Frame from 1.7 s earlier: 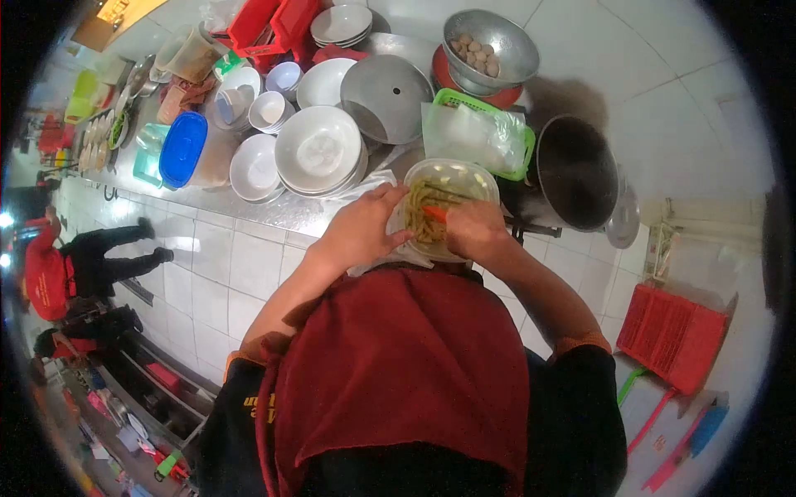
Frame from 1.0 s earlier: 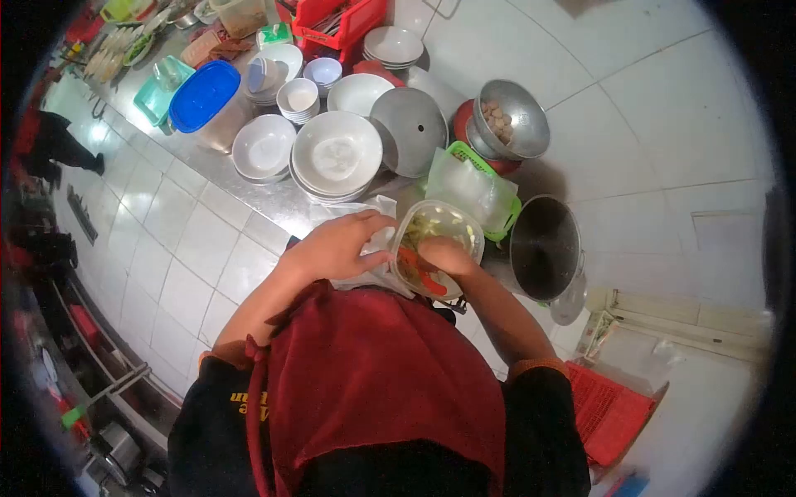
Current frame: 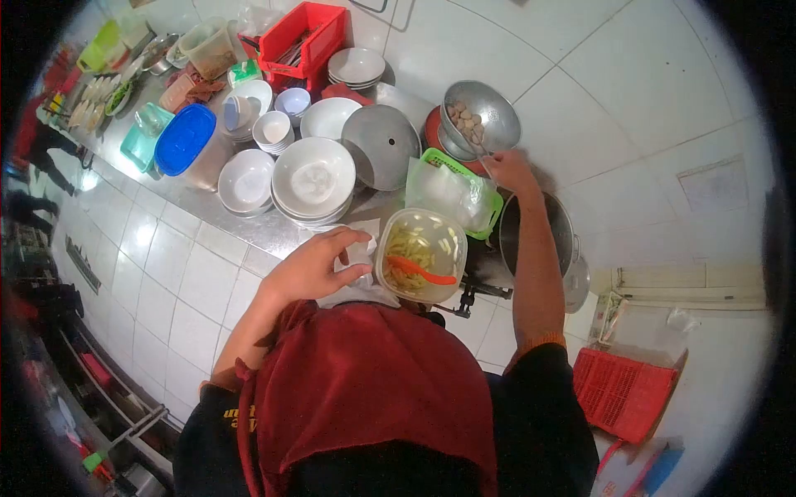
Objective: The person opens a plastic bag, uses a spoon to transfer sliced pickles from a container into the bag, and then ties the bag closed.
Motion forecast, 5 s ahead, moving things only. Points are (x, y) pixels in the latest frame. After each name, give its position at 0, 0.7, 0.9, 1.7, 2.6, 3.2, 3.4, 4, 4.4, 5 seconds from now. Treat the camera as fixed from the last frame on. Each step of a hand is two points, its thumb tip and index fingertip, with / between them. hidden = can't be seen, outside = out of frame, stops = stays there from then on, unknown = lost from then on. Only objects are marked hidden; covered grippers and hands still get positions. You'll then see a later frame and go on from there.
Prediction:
orange plastic spoon: (422, 271) (393, 258) (401, 262) (405, 237) (410, 254) (404, 259) (402, 258) (422, 259) (451, 255) (476, 253)
clear plastic bag: (358, 246) (341, 236) (349, 238) (350, 238) (358, 232) (355, 233) (356, 232) (356, 229) (368, 232) (389, 234)
metal tongs: (479, 149) (485, 130) stops
left hand: (365, 267)/(369, 237) (319, 223)/(330, 197) (327, 227)/(339, 206) (387, 267)/(374, 252) (387, 263)/(374, 254) (390, 260)/(378, 257) (391, 262)/(380, 257) (396, 250)/(387, 248) (381, 242)/(382, 233) (391, 219)/(381, 223)
right hand: (484, 154)/(491, 164) (409, 244)/(419, 241) (413, 268)/(419, 268) (411, 255)/(415, 257) (421, 256)/(423, 258) (416, 268)/(417, 266) (409, 266)/(414, 266) (428, 262)/(435, 266) (462, 255)/(467, 270) (490, 256)/(490, 266)

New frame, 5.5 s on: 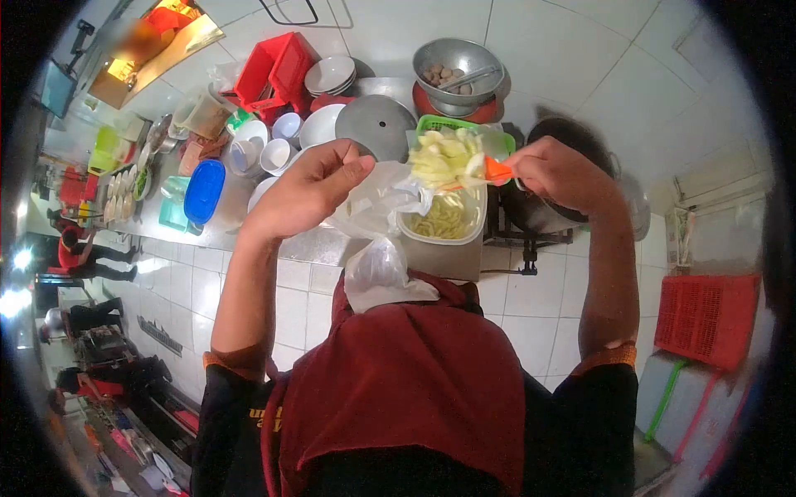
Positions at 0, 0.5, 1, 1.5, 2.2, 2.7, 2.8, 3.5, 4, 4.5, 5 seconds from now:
orange plastic spoon: (494, 170) (442, 186) (416, 179) (369, 183) (431, 174) (433, 223) (432, 202) (422, 188) (434, 221) (415, 196) (437, 220)
clear plastic bag: (379, 201) (373, 208) (385, 201) (363, 193) (378, 232) (359, 231) stops
translucent pickle container: (443, 210) (443, 210) (443, 210) (443, 210) (443, 210) (438, 194) (441, 198) (443, 197) (442, 198) (441, 198) (453, 214)
left hand: (369, 162)/(351, 175) (408, 151)/(369, 166) (420, 168)/(390, 170) (366, 147)/(355, 160) (354, 215)/(333, 218) (399, 219)/(392, 222) (402, 223)/(396, 227) (405, 223)/(397, 231) (407, 221)/(404, 234) stops
right hand: (520, 170)/(529, 182) (463, 179)/(452, 187) (431, 173)/(430, 178) (394, 192)/(394, 191) (473, 190)/(468, 183) (437, 201)/(440, 201) (448, 192)/(451, 193) (440, 192)/(443, 195) (440, 209)/(444, 210) (432, 201)/(435, 202) (439, 198)/(441, 200)

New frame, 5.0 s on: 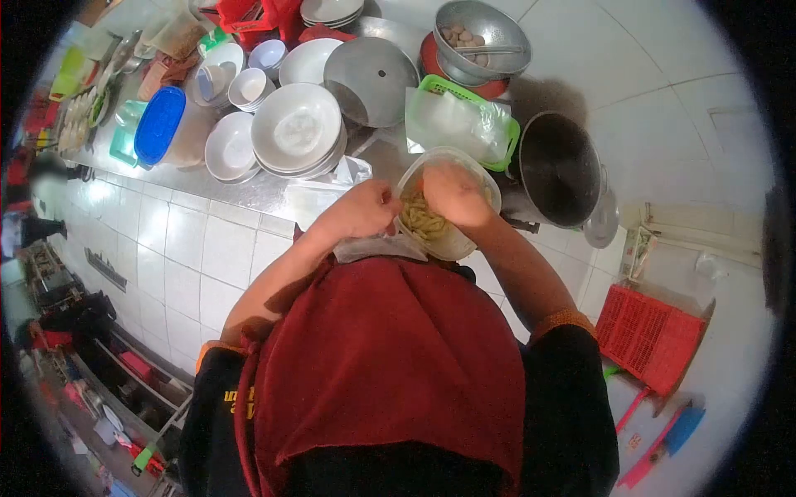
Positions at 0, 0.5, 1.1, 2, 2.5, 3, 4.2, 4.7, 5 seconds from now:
orange plastic spoon: (422, 198) (435, 223) (426, 222) (429, 207) (431, 198) (427, 197) (470, 181) (473, 184) (468, 194)
clear plastic bag: (327, 188) (327, 188) (327, 188) (327, 188) (327, 188) (327, 188) (332, 195) (340, 178) (342, 170)
translucent pickle container: (448, 203) (449, 210) (448, 211) (447, 209) (432, 185) (433, 193) (429, 176) stops
left hand: (396, 202)/(389, 209) (399, 201)/(396, 199) (403, 199)/(395, 195) (404, 204)/(406, 197) (397, 197)/(398, 192) (389, 192)/(389, 193) (285, 166)/(292, 142) (290, 165)/(294, 140) (295, 180)/(308, 141)
right hand: (432, 176)/(433, 179) (442, 229)/(443, 225) (434, 235)/(436, 230) (422, 223)/(421, 215) (433, 206)/(433, 210) (433, 199)/(438, 201) (488, 180)/(499, 207) (490, 190)/(491, 208) (483, 201)/(483, 215)

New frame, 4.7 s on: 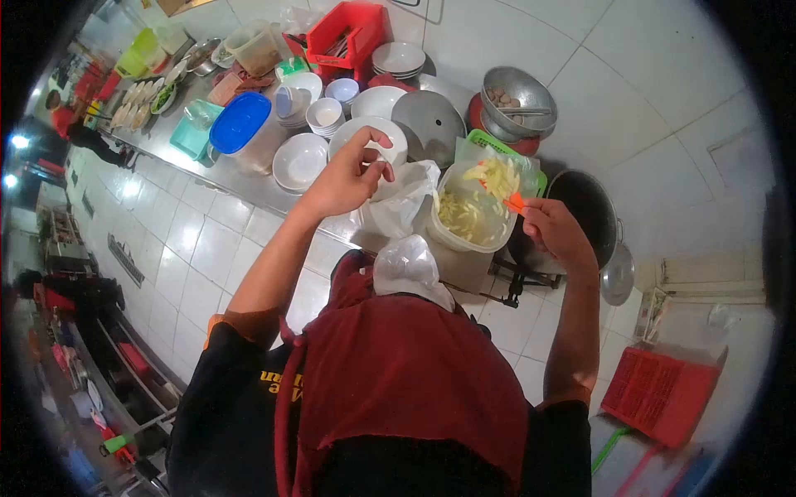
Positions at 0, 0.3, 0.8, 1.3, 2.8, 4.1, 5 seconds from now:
orange plastic spoon: (514, 201) (509, 213) (439, 216) (406, 208) (388, 193) (416, 185) (493, 190)
clear plastic bag: (400, 199) (401, 195) (409, 197) (406, 195) (374, 202) (393, 199) (381, 207)
left hand: (380, 165)/(387, 146) (376, 183)/(393, 153) (378, 191)/(396, 144) (381, 207)/(405, 163) (348, 152)/(356, 122) (373, 171)/(377, 145) (434, 207)/(432, 188)
right hand: (526, 207)/(527, 221) (520, 219)/(520, 230) (456, 221)/(454, 227) (418, 215)/(421, 218) (403, 179)/(398, 166) (456, 198)/(457, 194) (517, 200)/(524, 204)

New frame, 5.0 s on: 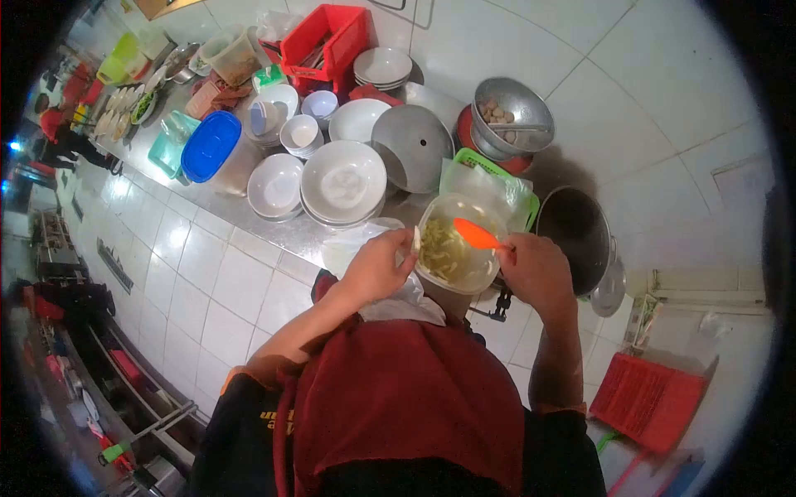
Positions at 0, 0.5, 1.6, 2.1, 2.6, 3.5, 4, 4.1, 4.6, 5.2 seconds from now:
orange plastic spoon: (478, 235) (467, 239) (450, 239) (474, 259) (460, 278) (433, 260) (444, 261) (458, 242) (480, 252) (473, 277)
right hand: (503, 249)/(511, 251) (489, 265)/(498, 263) (466, 247)/(465, 245) (498, 262)/(499, 261) (484, 287)/(488, 286) (458, 254)/(461, 253) (465, 259)/(468, 260) (481, 254)/(484, 254) (505, 240)/(512, 241) (510, 261)/(515, 264)

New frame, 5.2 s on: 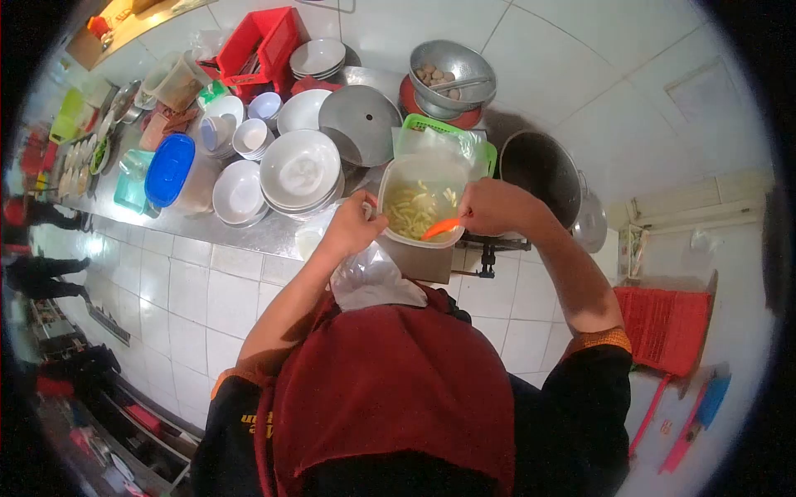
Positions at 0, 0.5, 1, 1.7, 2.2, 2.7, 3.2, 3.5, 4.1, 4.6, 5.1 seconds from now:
orange plastic spoon: (443, 227) (441, 222) (437, 235) (430, 232) (418, 202) (421, 203) (415, 225) (426, 234) (426, 234) hidden hidden
translucent pickle container: (423, 201) (423, 202) (425, 202) (425, 202) (426, 212) (433, 229) (428, 237) (431, 241) (434, 239) (431, 235) (434, 247)
left hand: (383, 216)/(374, 206) (382, 214)/(376, 204) (381, 214)/(376, 205) (382, 213)/(376, 204) (387, 218)/(378, 210) (391, 244)/(382, 228) (385, 246)/(376, 232) (392, 249)/(382, 237) (399, 251)/(388, 238) (405, 249)/(393, 235) (410, 254)/(401, 234)
right hand: (474, 203)/(481, 205) (465, 209)/(471, 208) (468, 231)/(474, 235) (454, 216)/(459, 217) (437, 206)/(439, 206) (433, 219)/(435, 220) (430, 236)/(434, 233) (434, 224)/(434, 223) (428, 236)/(436, 239) (412, 240)/(424, 238) (419, 227)/(420, 221)

